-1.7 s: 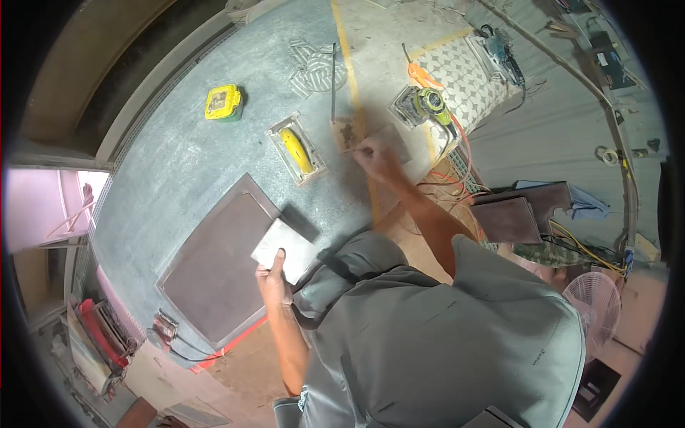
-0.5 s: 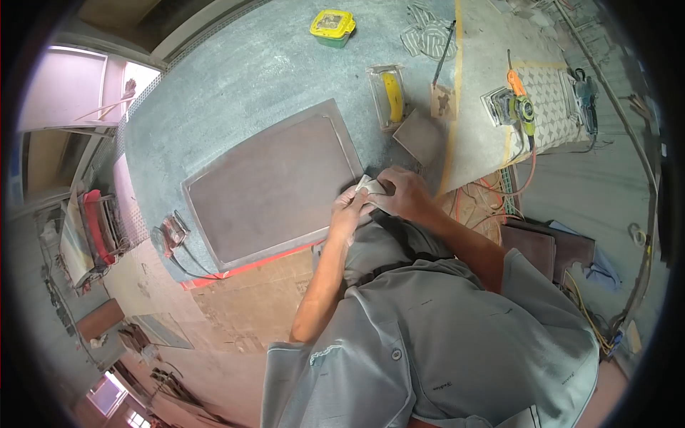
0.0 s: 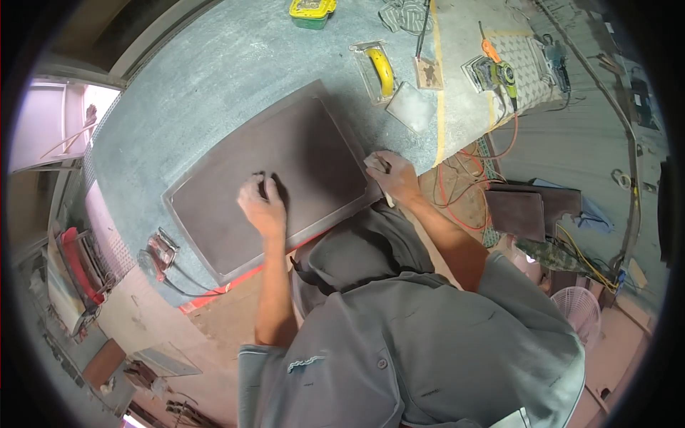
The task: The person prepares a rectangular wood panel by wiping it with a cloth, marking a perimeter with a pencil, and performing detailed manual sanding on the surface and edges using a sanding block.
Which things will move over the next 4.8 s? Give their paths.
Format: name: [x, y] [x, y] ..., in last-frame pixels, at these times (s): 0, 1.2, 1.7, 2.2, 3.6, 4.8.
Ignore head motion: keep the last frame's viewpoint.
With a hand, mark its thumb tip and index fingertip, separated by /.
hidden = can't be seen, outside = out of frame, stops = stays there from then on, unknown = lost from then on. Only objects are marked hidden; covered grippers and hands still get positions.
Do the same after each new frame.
folded white sandpaper: [382, 177] [341, 113] [377, 182] [362, 151] [345, 108] [330, 94]
left hand: [271, 180]/[263, 176] [258, 167]/[231, 158] [255, 166]/[230, 158] [255, 164]/[230, 155] [245, 152]/[219, 145] [244, 151]/[219, 144]
right hand: [370, 169]/[376, 157] [338, 119]/[340, 119] [364, 170]/[367, 170] [358, 154]/[359, 154] [336, 110]/[340, 110] [328, 97]/[322, 96]

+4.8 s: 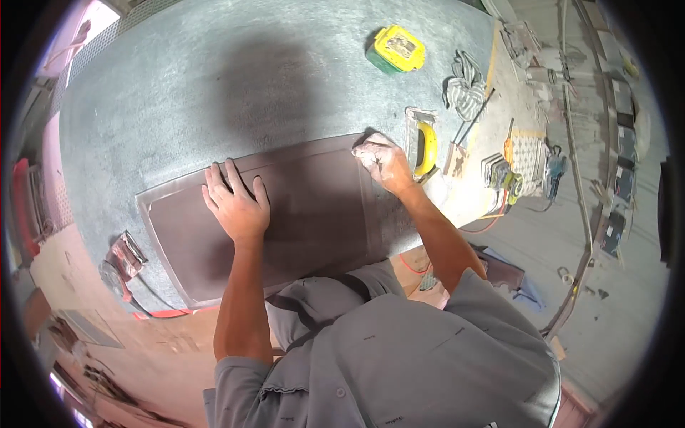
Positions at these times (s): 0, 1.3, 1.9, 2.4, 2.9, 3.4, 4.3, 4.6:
folded white sandpaper: [369, 153] [363, 151] [360, 146] [367, 152] [368, 150] [326, 146] [339, 155] [212, 173]
brown rectangular wood panel: [268, 219] [263, 222] [263, 222] [264, 221] [264, 220] [261, 224] [251, 227] [257, 221]
left hand: [254, 179]/[227, 161] [255, 178]/[227, 161] [254, 179]/[227, 160] [255, 178]/[227, 160] [255, 180]/[227, 163] [255, 178]/[227, 160] [172, 231]/[151, 240] [173, 230]/[151, 239]
right hand: [366, 155]/[360, 151] [367, 157]/[359, 154] [361, 151]/[354, 147] [361, 151]/[361, 150] [364, 148]/[366, 146] [329, 150]/[328, 149] [336, 160]/[331, 154] [185, 199]/[185, 195]

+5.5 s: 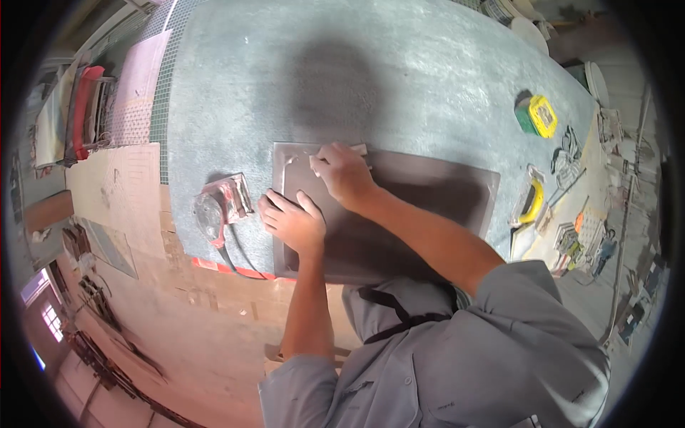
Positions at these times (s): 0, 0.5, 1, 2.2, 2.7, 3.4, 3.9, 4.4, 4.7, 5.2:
folded white sandpaper: [334, 157] [317, 159] [348, 157] [337, 154] [404, 220] [274, 172] [285, 155] stops
brown rectangular wood panel: [385, 217] [385, 217] [385, 217] [381, 216] [373, 225] [376, 225] [381, 220] stops
left hand: [298, 193]/[267, 191] [298, 191]/[267, 189] [300, 193]/[268, 190] [300, 191]/[268, 189] [306, 196]/[278, 186] [283, 178]/[275, 170] [291, 154]/[287, 153] [290, 153]/[285, 151] [286, 157]/[283, 154] [283, 160]/[284, 150]
right hand: [312, 169]/[313, 167] [323, 168]/[320, 164] [341, 169]/[342, 167] [334, 169]/[329, 163] [405, 220]/[411, 210] [351, 186]/[361, 169] [363, 183]/[376, 165] stops

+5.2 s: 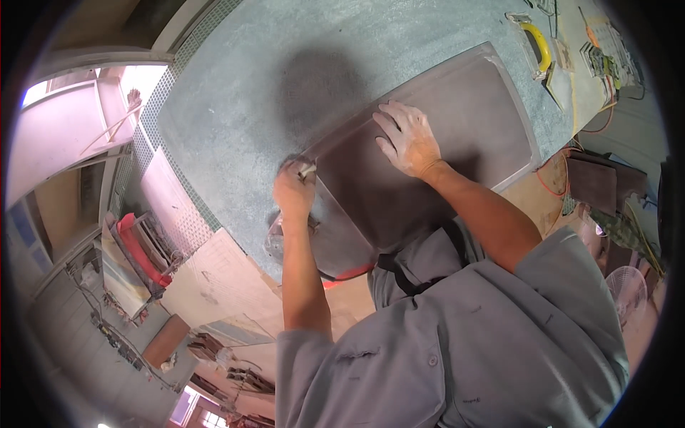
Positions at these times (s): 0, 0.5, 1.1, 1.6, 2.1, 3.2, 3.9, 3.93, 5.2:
folded white sandpaper: [306, 170] [298, 179] [310, 177] [302, 171] [305, 178] [368, 242] [361, 225] [355, 214] [333, 185]
brown rectangular wood panel: [423, 154] [423, 152] [424, 150] [423, 152] [423, 152] [420, 160] [406, 158] stops
left hand: [311, 171]/[306, 163] [307, 175]/[303, 171] [312, 175]/[313, 169] [308, 170]/[306, 168] [307, 172]/[304, 172] [368, 238]/[365, 235] [366, 221]/[355, 218] [361, 213]/[350, 210] [335, 187]/[328, 181]
right hand: [381, 141]/[377, 117] [381, 140]/[377, 116] [381, 142]/[376, 118] [380, 141]/[377, 116] [381, 140]/[377, 116] [383, 136]/[378, 112] [397, 143]/[380, 119] stops

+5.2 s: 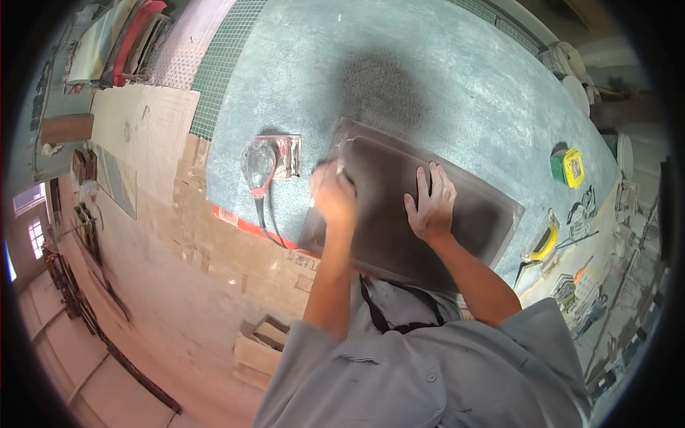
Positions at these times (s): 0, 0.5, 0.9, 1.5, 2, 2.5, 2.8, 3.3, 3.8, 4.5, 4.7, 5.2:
folded white sandpaper: [339, 167] [319, 218] [322, 187] [323, 244] [312, 257] [306, 240] [303, 234] [304, 236] [307, 236] [309, 242] [296, 233] [299, 240]
left hand: [339, 169]/[340, 160] [320, 213]/[321, 206] [336, 173]/[337, 167] [328, 247]/[316, 241] [316, 260]/[315, 259] [309, 236]/[307, 237] [312, 235]/[309, 234] [313, 235]/[310, 232] [316, 237]/[313, 236] [312, 234]/[308, 238] [305, 230]/[300, 234] [304, 235]/[300, 236]

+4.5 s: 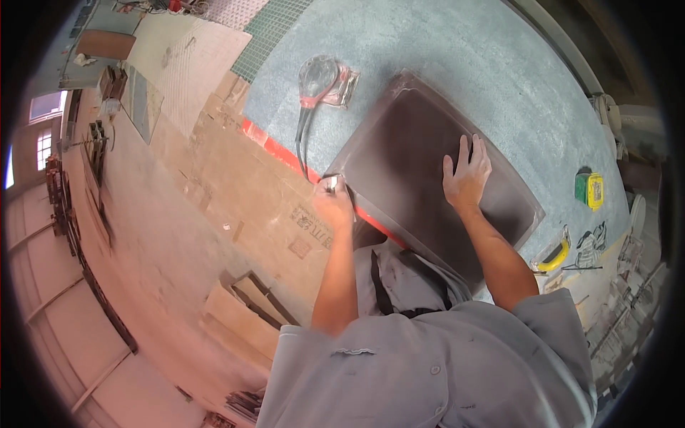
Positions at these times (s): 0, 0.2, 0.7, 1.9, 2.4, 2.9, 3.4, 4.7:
folded white sandpaper: [332, 183] [321, 171] [324, 176] [425, 245] [384, 217] [348, 183] [385, 219] [362, 199]
brown rectangular wood panel: [430, 174] [430, 175] [433, 175] [444, 186] [449, 185] [447, 180] [443, 185] [443, 187]
left hand: [338, 175]/[332, 179] [331, 170]/[325, 173] [331, 172]/[326, 172] [383, 193]/[376, 184] [373, 163]/[386, 124] [387, 144]/[389, 122] [386, 146]/[387, 123] [378, 158]/[368, 106]
right hand: [448, 158]/[464, 136] [447, 158]/[463, 136] [448, 158]/[463, 137] [430, 255]/[430, 239] [386, 220]/[385, 210] [352, 189]/[350, 183] [387, 223]/[386, 211] [375, 207]/[371, 199]

